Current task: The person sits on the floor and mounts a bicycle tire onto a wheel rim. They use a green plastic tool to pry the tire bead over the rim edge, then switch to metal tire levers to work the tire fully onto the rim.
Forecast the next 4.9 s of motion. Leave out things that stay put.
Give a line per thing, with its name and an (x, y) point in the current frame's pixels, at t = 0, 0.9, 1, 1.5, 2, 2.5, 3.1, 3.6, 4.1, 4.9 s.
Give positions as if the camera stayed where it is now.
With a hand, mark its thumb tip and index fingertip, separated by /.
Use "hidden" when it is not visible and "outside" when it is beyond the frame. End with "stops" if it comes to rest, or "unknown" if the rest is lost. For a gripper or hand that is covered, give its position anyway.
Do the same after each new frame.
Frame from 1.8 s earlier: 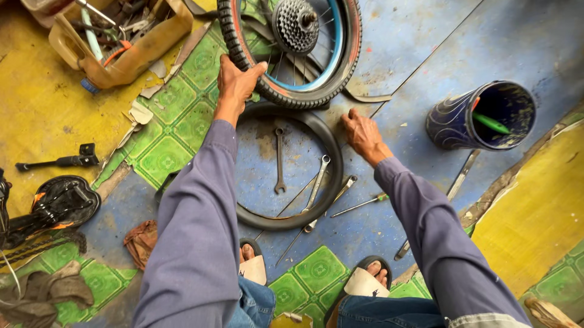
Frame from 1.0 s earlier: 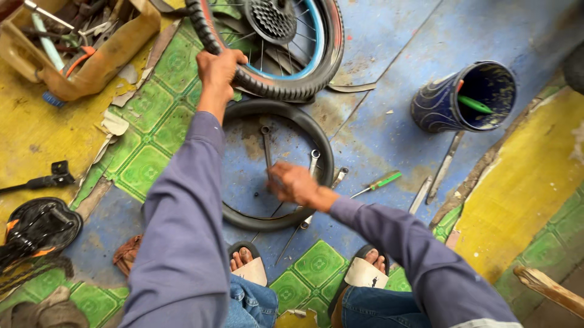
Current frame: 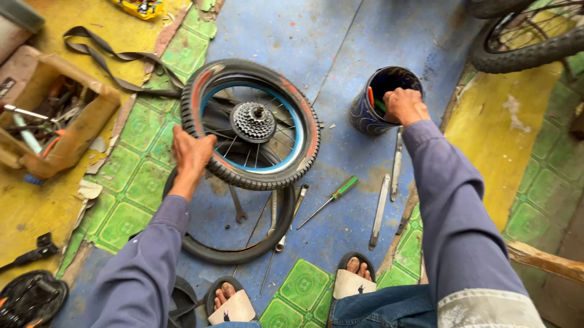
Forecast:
black knobby bicycle tire with red markings: (251, 124) (322, 117) (327, 117) (329, 119) (321, 120) (370, 143) (370, 140) (371, 142) (358, 144) (286, 121)
green-handled paintbrush: (381, 104) (395, 93) (401, 90) (395, 95) (384, 109) (384, 109) (384, 109) (384, 109) (384, 109) (387, 99)
left hand: (213, 133)/(173, 122) (324, 136)/(297, 127) (331, 143)/(305, 132) (322, 137)/(303, 139) (306, 120)/(289, 109) (396, 202)/(379, 182) (398, 197)/(382, 183) (398, 199)/(380, 187) (377, 192)/(363, 176) (266, 131)/(251, 121)
right hand: (385, 112)/(386, 101) (382, 83)/(393, 84) (385, 84)/(396, 86) (382, 93)/(385, 84) (345, 123)/(336, 122) (320, 149)/(317, 147) (317, 153)/(315, 149) (317, 154)/(313, 150) (313, 158)/(314, 149) (382, 101)/(380, 92)

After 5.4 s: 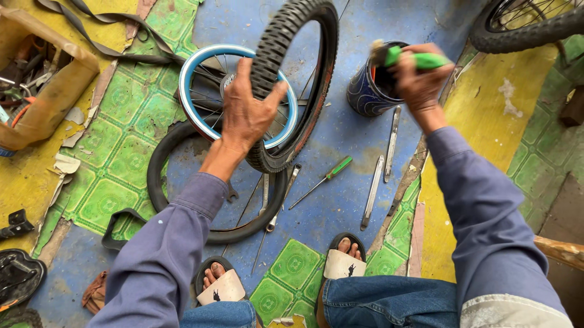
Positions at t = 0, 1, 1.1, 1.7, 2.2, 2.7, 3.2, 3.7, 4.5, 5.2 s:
black knobby bicycle tire with red markings: (292, 84) (313, 86) (312, 86) (297, 86) (289, 88) (287, 89) (279, 91) (288, 92) (297, 90) (307, 92)
green-handled paintbrush: (409, 59) (297, 140) (296, 137) (317, 110) (339, 36) (343, 41) (287, 138) (328, 113) (337, 96) (431, 29)
left hand: (284, 82)/(266, 65) (307, 100)/(283, 77) (308, 100)/(281, 72) (279, 81)/(266, 76) (273, 87)/(261, 84) (270, 88)/(257, 90) (253, 81)/(240, 80) (265, 86)/(252, 82) (284, 90)/(268, 83) (298, 108)/(285, 85)
right hand: (404, 48)/(405, 49) (292, 142)/(288, 143) (290, 137)/(286, 139) (324, 106)/(314, 104) (344, 31)/(340, 23) (343, 33)/(341, 24) (287, 138)/(281, 136) (322, 110)/(329, 117) (332, 90)/(335, 98) (439, 11)/(433, 20)

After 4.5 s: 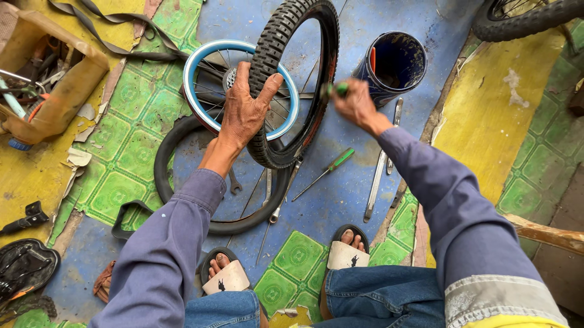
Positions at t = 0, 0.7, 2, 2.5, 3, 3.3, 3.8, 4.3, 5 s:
black knobby bicycle tire with red markings: (293, 80) (303, 81) (344, 133) (347, 137) (345, 139) (344, 139) (342, 139) (341, 141) (340, 144)
green-handled paintbrush: (336, 89) (426, 18) (343, 73) (293, 125) (310, 188) (302, 170) (323, 177) (373, 148) (352, 68)
left hand: (279, 79)/(265, 74) (294, 97)/(281, 75) (383, 207)/(369, 182) (385, 209)/(378, 190) (374, 201)/(375, 186) (375, 207)/(381, 187) (380, 205)/(382, 178) (392, 215)/(411, 194) (389, 209)/(404, 186)
right hand: (331, 84)/(334, 91) outside/(427, 9) (337, 76)/(337, 73) (300, 132)/(289, 131) (304, 200)/(303, 197) (292, 177)/(300, 176) (319, 184)/(335, 179) (370, 158)/(378, 158) (347, 71)/(349, 71)

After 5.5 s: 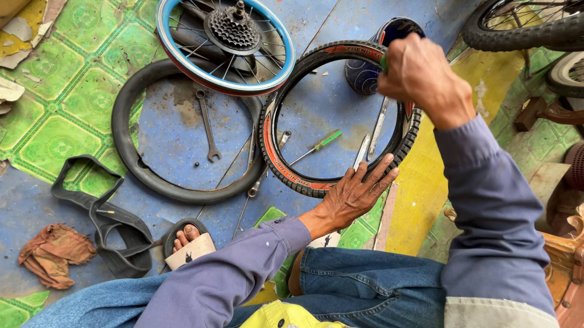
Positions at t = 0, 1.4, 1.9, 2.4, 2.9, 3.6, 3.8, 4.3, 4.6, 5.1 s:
black knobby bicycle tire with red markings: (339, 118) (267, 32) (239, 49) (226, 41) (222, 42) (258, 75) stops
blue spoked wheel rim with sprockets: (226, 39) (226, 39) (226, 39) (226, 39) (225, 39) (256, 74) stops
green-handled paintbrush: (384, 64) (415, 46) stops
left hand: (364, 190)/(394, 168) (237, 26)/outside (174, 22)/(171, 15) (157, 17)/(153, 19) (158, 15)/(152, 20) (201, 81)/(190, 76) (198, 74)/(190, 70) (196, 75)/(193, 71) (192, 78)/(191, 75) (198, 76)/(184, 60)
right hand: (394, 69)/(401, 74) (318, 67)/(325, 48) (310, 47)/(306, 58) (298, 16)/(299, 35) (277, 40)/(294, 40) (312, 73)/(331, 56) (310, 69)/(330, 54) (309, 68)/(327, 55) (308, 69)/(325, 53) (307, 66)/(323, 50)

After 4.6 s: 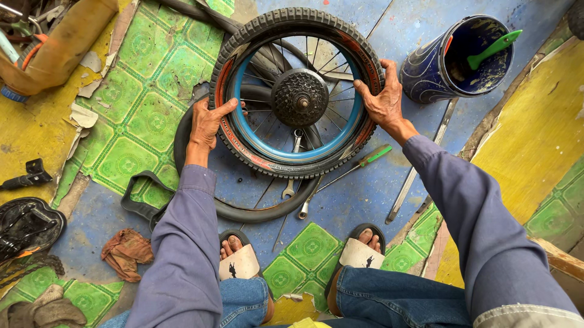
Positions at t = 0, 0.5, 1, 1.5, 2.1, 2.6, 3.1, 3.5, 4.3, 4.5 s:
flat metal tire lever: (402, 191) (402, 191) (402, 191) (402, 191) (402, 191) (402, 191) (402, 191) (402, 191) (408, 177) (399, 175)
left hand: (235, 101)/(234, 96) (240, 98)/(227, 83) (232, 100)/(229, 94) (237, 79)/(230, 64) (230, 85)/(228, 76) (234, 70)/(229, 61) (234, 77)/(229, 69) (238, 78)/(232, 69) (238, 86)/(231, 79) (239, 85)/(231, 79)
right hand: (355, 81)/(376, 63) (354, 78)/(374, 60) (354, 78)/(372, 57) (351, 76)/(368, 57) (347, 72)/(362, 49) (340, 62)/(351, 46) (330, 56)/(346, 41) (336, 55)/(354, 14) (399, 178)/(411, 191) (395, 171)/(397, 178)

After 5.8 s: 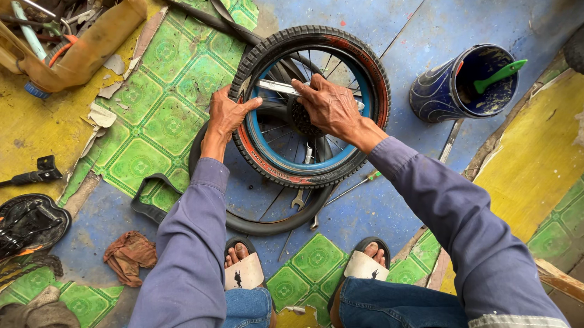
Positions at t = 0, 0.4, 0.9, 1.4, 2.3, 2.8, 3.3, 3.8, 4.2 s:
black knobby bicycle tire with red markings: (309, 107) (310, 105) (310, 105) (322, 130) stops
blue spoked wheel rim with sprockets: (311, 109) (311, 109) (312, 109) (323, 133) (327, 133) stops
flat metal tire lever: (306, 94) (308, 90) (309, 88) (325, 118) (337, 121) (335, 123) (333, 115) (303, 86) (315, 91)
left hand: (260, 101)/(250, 96) (260, 101)/(247, 97) (262, 103)/(252, 93) (275, 126)/(266, 115) (279, 119)/(273, 106) (279, 120)/(274, 106) (280, 121)/(271, 100) (279, 124)/(273, 110) (280, 128)/(273, 116)
right hand: (300, 101)/(294, 82) (302, 96)/(296, 78) (302, 95)/(294, 78) (319, 126)/(312, 108) (323, 124)/(317, 105) (319, 125)/(313, 106) (309, 112)/(311, 114) (282, 98)/(286, 97) (318, 88)/(314, 83)

